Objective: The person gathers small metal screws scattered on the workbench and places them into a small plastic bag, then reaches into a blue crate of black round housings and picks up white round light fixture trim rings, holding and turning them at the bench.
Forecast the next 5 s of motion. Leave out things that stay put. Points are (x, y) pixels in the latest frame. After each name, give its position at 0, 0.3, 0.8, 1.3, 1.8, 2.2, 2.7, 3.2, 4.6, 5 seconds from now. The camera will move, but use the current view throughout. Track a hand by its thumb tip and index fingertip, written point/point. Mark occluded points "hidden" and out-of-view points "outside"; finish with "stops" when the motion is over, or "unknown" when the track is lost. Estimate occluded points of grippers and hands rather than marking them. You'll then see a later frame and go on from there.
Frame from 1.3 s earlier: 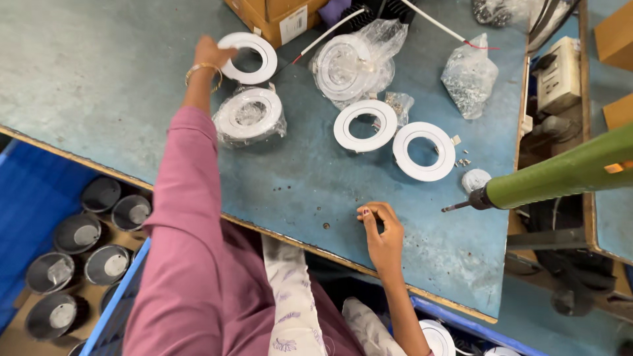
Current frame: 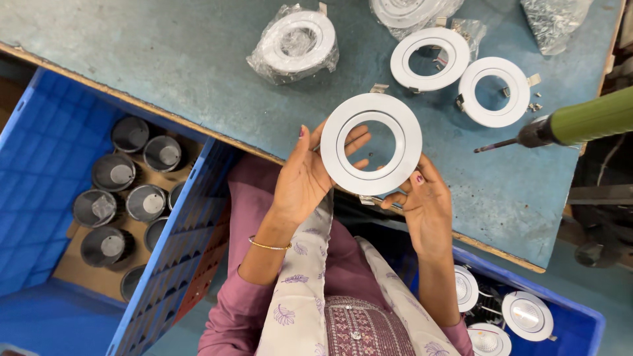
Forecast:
white round trim ring: (371, 144) (367, 154) (367, 161) (360, 167) (355, 169) (357, 161) (350, 103) (331, 45) stops
white round trim ring: (298, 42) (298, 42) (298, 42) (298, 42) (298, 42) (298, 42) (289, 30) (302, 148) (331, 173) (380, 173)
clear plastic wrapper bag: (294, 47) (294, 47) (294, 47) (294, 47) (294, 47) (294, 47) (293, 32) (301, 149) (360, 184) (393, 184)
left hand: (302, 129)/(344, 113) (324, 147)/(339, 123) (318, 188)/(335, 131) (302, 152)/(331, 134) (293, 151)/(325, 134) (314, 147)/(319, 122) (274, 51)/(266, 27) (264, 128)/(270, 96) (294, 186)/(297, 179) (319, 196)/(336, 169)
right hand: (416, 171)/(402, 149) (416, 182)/(402, 154) (418, 190)/(402, 160) (411, 192)/(397, 161) (414, 191)/(394, 164) (399, 178)/(387, 161) (378, 114)/(372, 107) (345, 149)/(323, 116) (411, 205)/(389, 186) (416, 182)/(404, 173)

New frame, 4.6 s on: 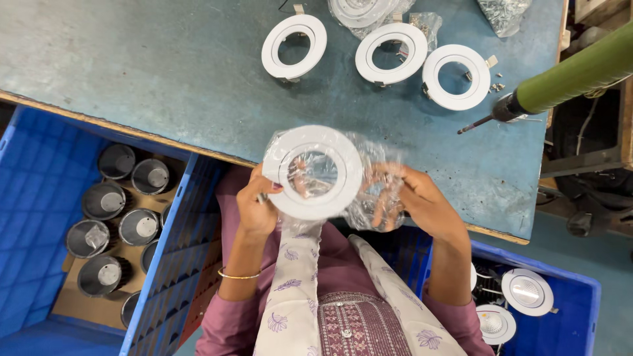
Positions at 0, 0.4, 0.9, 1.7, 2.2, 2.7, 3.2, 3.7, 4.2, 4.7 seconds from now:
white round trim ring: (313, 173) (356, 166) (364, 159) (365, 185) (376, 191) (372, 176) (379, 170) (342, 170) (345, 191) (346, 181)
clear plastic wrapper bag: (341, 180) (372, 175) (367, 170) (365, 189) (371, 195) (318, 173) (252, 234) (310, 237) stops
left hand: (280, 191)/(281, 183) (301, 195)/(316, 167) (288, 158)/(301, 161) (304, 177)/(315, 182) (321, 182)/(321, 186) (243, 155)/(244, 150) (275, 186)/(287, 182) (300, 178)/(319, 182) (304, 185)/(320, 193) (287, 165)/(327, 182)
right hand: (392, 194)/(369, 178) (394, 171)/(383, 164) (398, 174)/(388, 163) (399, 195)/(399, 181) (407, 197)/(407, 179) (414, 190)/(406, 175) (421, 176)/(402, 172) (393, 181)/(367, 177) (410, 160)/(367, 200) (424, 160)/(368, 192)

